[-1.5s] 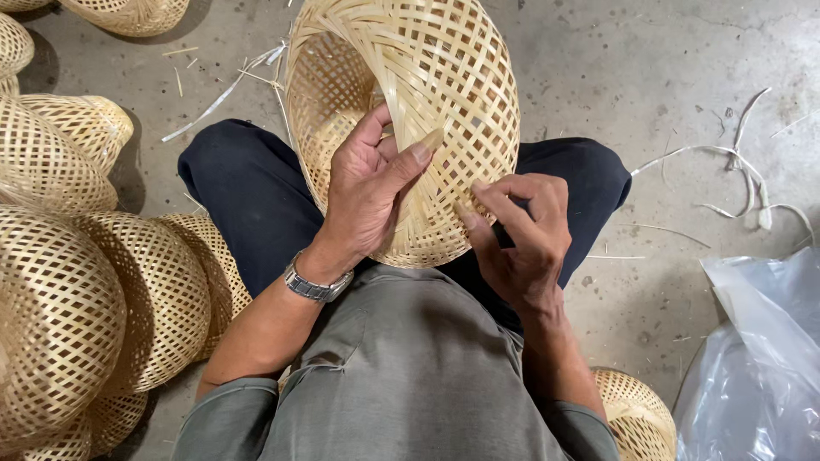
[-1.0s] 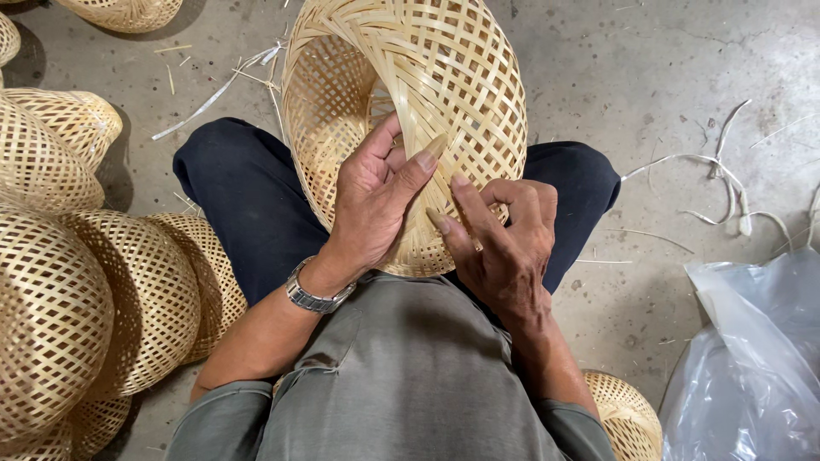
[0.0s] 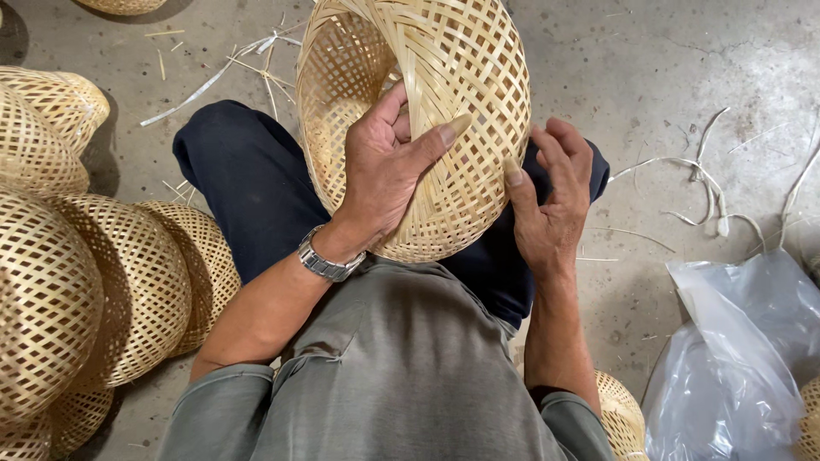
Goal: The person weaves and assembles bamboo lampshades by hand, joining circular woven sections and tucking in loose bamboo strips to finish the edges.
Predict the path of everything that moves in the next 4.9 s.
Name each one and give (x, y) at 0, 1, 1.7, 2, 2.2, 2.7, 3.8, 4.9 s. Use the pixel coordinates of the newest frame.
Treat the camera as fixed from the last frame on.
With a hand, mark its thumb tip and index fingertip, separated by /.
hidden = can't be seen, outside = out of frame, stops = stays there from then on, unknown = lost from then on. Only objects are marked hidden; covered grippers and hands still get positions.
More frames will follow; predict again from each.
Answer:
woven bamboo lampshade with a round body and cone top: (413, 118) (432, 60) (419, 110) (406, 116) (403, 114) (395, 117) (389, 109) (388, 113)
left hand: (452, 128)/(449, 77) (348, 66)/outside (350, 95)/(369, 42) (341, 104)/(365, 52) (342, 108)/(362, 55) (341, 105)/(362, 54) (340, 102)/(364, 55) (336, 107)/(365, 61)
right hand: (508, 167)/(533, 130) (547, 143)/(588, 113) (442, 230)/(471, 156) (433, 235)/(461, 157) (434, 232)/(462, 163) (414, 243)/(437, 170) (406, 245)/(429, 184) (447, 138)/(443, 117)

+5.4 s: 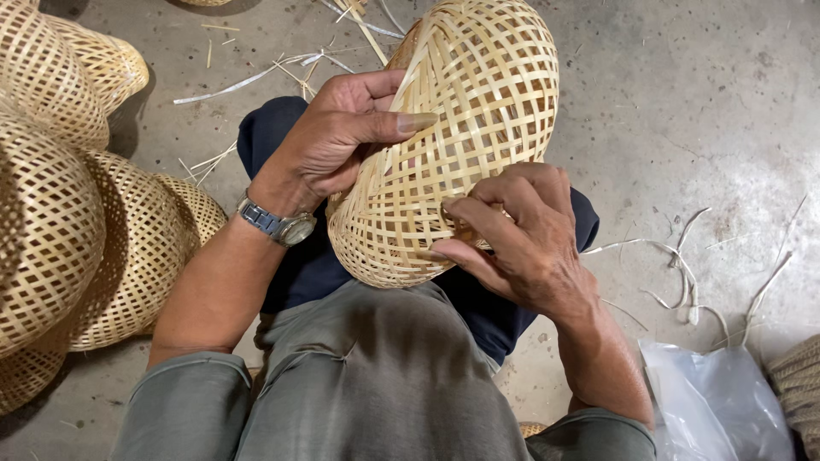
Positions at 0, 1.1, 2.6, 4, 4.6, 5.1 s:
woven bamboo lampshade with a round body and cone top: (446, 138) (449, 142) (489, 77) (516, 107) (526, 84) (579, 107)
left hand: (408, 122)/(438, 84) (400, 116)/(433, 72) (336, 53)/(370, 40) (359, 85)/(391, 66) (364, 117)/(391, 78) (416, 139)/(389, 10)
right hand: (434, 252)/(453, 209) (559, 198)/(601, 177) (578, 176)/(610, 169) (716, 63)/(739, 44) (656, 182)/(646, 140) (674, 189)/(659, 142)

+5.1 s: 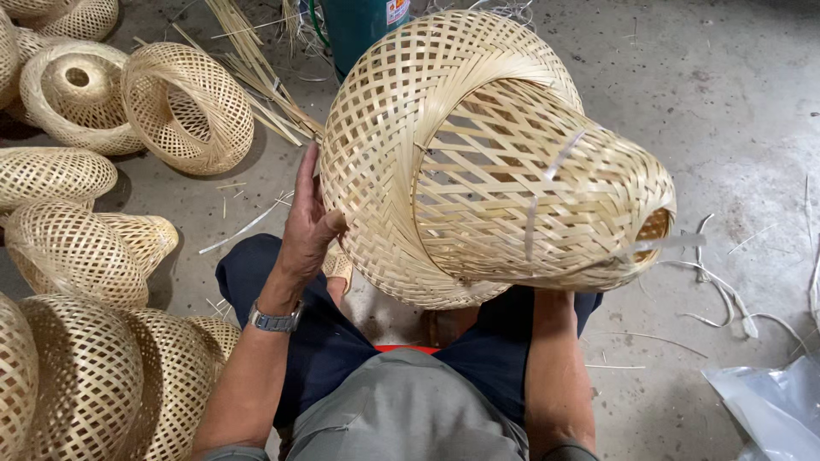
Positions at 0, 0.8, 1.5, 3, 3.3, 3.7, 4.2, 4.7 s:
woven bamboo lampshade with a round body and cone top: (468, 164) (457, 186) (457, 197) (471, 250) (465, 257) (469, 263) (467, 257) (462, 254)
left hand: (337, 220)/(312, 147) (359, 277)/(433, 294) (365, 322)/(366, 200) (327, 257)/(358, 215) (300, 228)/(358, 221) (307, 199)/(368, 202) (310, 194)/(369, 198) (309, 191)/(372, 197)
right hand: (579, 198)/(561, 168) (560, 160)/(538, 134) (612, 181)/(557, 159) (411, 215)/(396, 216) (400, 220)/(388, 226) (387, 247)/(387, 243) (372, 246)/(370, 241) (381, 288)/(379, 227)

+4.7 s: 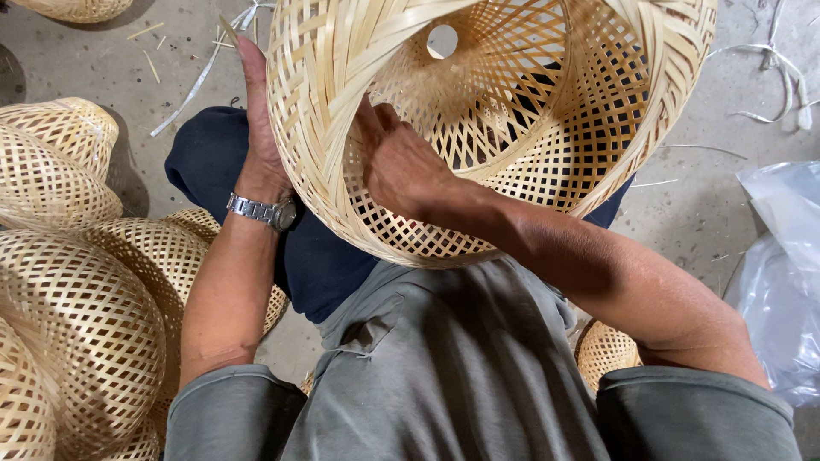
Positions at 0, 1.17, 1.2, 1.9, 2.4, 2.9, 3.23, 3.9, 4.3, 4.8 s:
woven bamboo lampshade with a round body and cone top: (487, 105) (482, 99) (484, 98) (483, 97) (483, 95) (484, 94) (480, 91) (480, 87) (476, 84) (462, 85)
left hand: (235, 46)/(338, 34) (235, 54)/(320, 30) (235, 55)/(318, 29) (242, 56)/(318, 31) (250, 53)/(323, 30) (251, 50)/(321, 30) (247, 55)/(320, 33) (247, 56)/(322, 39) (247, 53)/(315, 32) (235, 49)/(314, 30)
right hand: (382, 170)/(360, 83) (379, 160)/(342, 91) (379, 160)/(342, 90) (389, 148)/(346, 87) (389, 134)/(350, 79) (402, 158)/(361, 85) (402, 152)/(356, 83) (404, 162)/(354, 86) (375, 157)/(346, 102) (401, 164)/(344, 100)

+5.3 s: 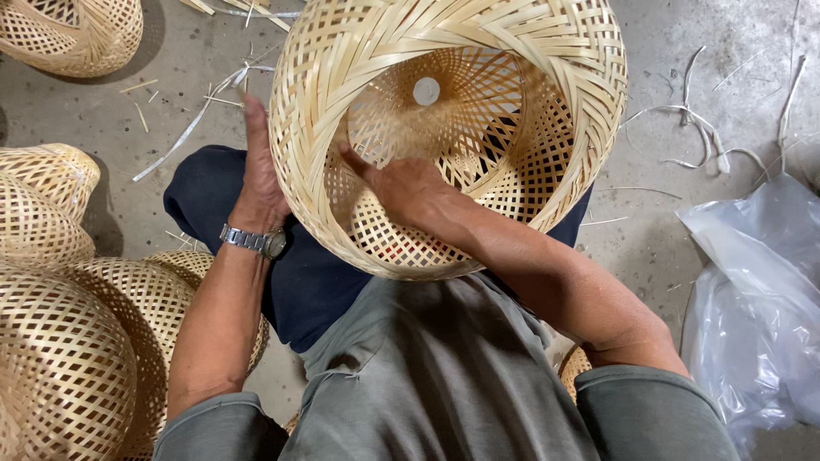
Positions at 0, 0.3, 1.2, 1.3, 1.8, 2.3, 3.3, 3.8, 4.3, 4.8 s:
woven bamboo lampshade with a round body and cone top: (447, 123) (443, 109) (399, 75) (395, 76) (400, 85) (420, 73) (411, 19) (429, 36) (426, 45) (421, 56)
left hand: (247, 106)/(323, 93) (276, 138)/(317, 100) (277, 124)/(290, 96) (251, 126)/(275, 90) (213, 93)/(264, 50) (293, 94)/(280, 48) (279, 123)/(228, 40) (289, 106)/(265, 41) (279, 91)/(323, 58) (268, 81)/(320, 81)
right hand: (402, 186)/(341, 143) (384, 173)/(343, 132) (388, 152)/(389, 91) (485, 113)/(501, 71) (559, 93)/(551, 33) (559, 75)/(532, 44) (593, 107)/(562, 30) (574, 103)/(550, 43) (594, 11)/outside (567, 18)/(518, 15)

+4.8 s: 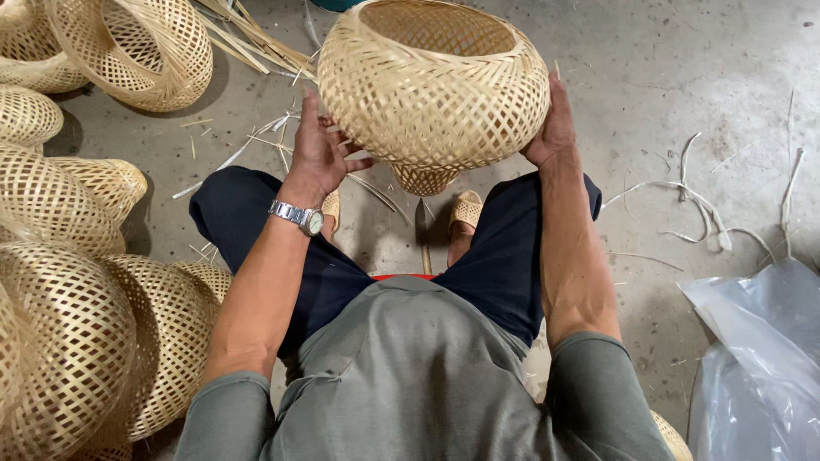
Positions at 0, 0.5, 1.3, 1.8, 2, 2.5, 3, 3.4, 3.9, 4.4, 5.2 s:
woven bamboo lampshade with a round body and cone top: (433, 90) (447, 56) (391, 90) (385, 99) (378, 100) (416, 67) (424, 88) (430, 97) (432, 112) (434, 101) (439, 96)
left hand: (309, 91)/(351, 104) (307, 83)/(346, 58) (344, 114)/(311, 98) (348, 121)/(317, 108) (350, 125)/(310, 107) (313, 150)/(315, 115) (330, 78)/(346, 79) (346, 86)/(362, 94) (344, 90)/(360, 103) (348, 97)/(348, 81) (364, 105)/(334, 78)
right hand: (555, 72)/(516, 68) (579, 81)/(555, 61) (369, 189)/(401, 128) (366, 158)/(406, 99) (390, 160)/(404, 109) (529, 131)/(492, 108) (522, 133)/(498, 114) (529, 131)/(504, 117) (519, 133)/(496, 123) (525, 137)/(502, 127) (517, 137)/(514, 114)

